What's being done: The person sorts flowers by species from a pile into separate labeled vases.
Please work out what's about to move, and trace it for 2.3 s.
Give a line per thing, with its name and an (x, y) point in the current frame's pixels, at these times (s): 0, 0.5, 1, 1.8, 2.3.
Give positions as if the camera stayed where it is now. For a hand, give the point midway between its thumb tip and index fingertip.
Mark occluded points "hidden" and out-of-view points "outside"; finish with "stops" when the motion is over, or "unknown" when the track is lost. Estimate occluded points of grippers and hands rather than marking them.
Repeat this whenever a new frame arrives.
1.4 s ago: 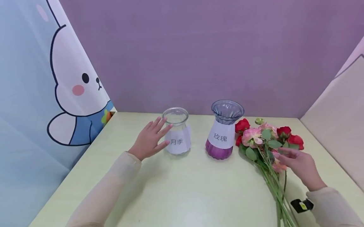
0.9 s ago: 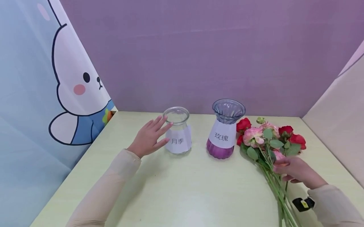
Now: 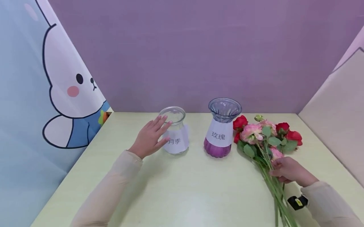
pink flower stem with bud: (267, 142) (269, 139) (276, 123) (292, 109) (284, 111)

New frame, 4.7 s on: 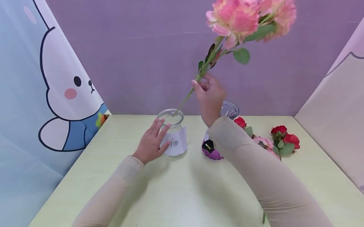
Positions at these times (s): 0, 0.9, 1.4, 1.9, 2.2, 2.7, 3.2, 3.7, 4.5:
pink flower stem with bud: (225, 43) (191, 63) (188, 74) (184, 81) (185, 82) (192, 97) (193, 102) stops
right hand: (194, 77) (178, 90) (176, 103) (173, 108) (172, 110) (175, 119) (180, 129) (224, 156) (272, 185)

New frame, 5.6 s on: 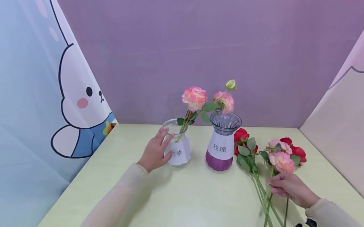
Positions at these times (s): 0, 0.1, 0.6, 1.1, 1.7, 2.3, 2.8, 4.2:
pink flower stem with bud: (276, 166) (277, 166) (272, 158) (262, 155) (247, 149) (241, 150) (245, 134) (197, 107)
right hand: (268, 185) (266, 181) (253, 172) (244, 167) (222, 156) (212, 144) (211, 128) (183, 120)

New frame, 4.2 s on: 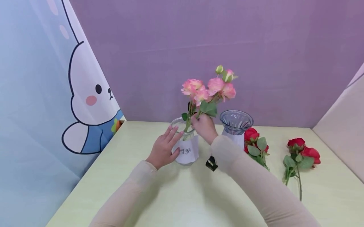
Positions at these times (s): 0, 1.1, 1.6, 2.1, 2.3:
pink flower stem with bud: (207, 106) (204, 115) (202, 118) stops
left hand: (179, 141) (180, 140) (179, 140) (182, 140) (196, 146)
right hand: (191, 118) (193, 127) (193, 138) (207, 164) (220, 170)

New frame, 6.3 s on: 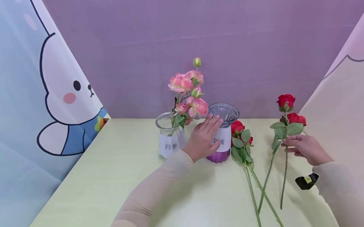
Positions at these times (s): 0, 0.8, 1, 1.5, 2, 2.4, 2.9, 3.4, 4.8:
red rose with dark stem: (287, 139) (295, 131) (296, 134) (296, 130) (321, 125) (324, 108) (320, 97) (304, 80) (250, 92)
red rose with green stem: (277, 143) (274, 140) (278, 139) (265, 149) stops
right hand: (281, 141) (290, 136) (293, 133) (292, 131) (311, 124) (326, 104) (322, 92) (291, 83) (240, 98)

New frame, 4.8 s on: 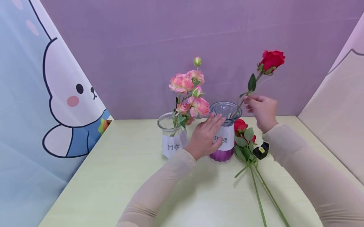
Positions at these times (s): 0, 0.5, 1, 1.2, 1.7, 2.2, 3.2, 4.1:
red rose with dark stem: (251, 90) (242, 98) (245, 102) stops
red rose with green stem: (255, 159) (255, 159) (255, 159) (255, 159) (255, 159) (268, 148) hidden (319, 133)
right hand: (242, 97) (239, 107) (249, 117) (256, 130) (271, 144) (261, 151) unknown

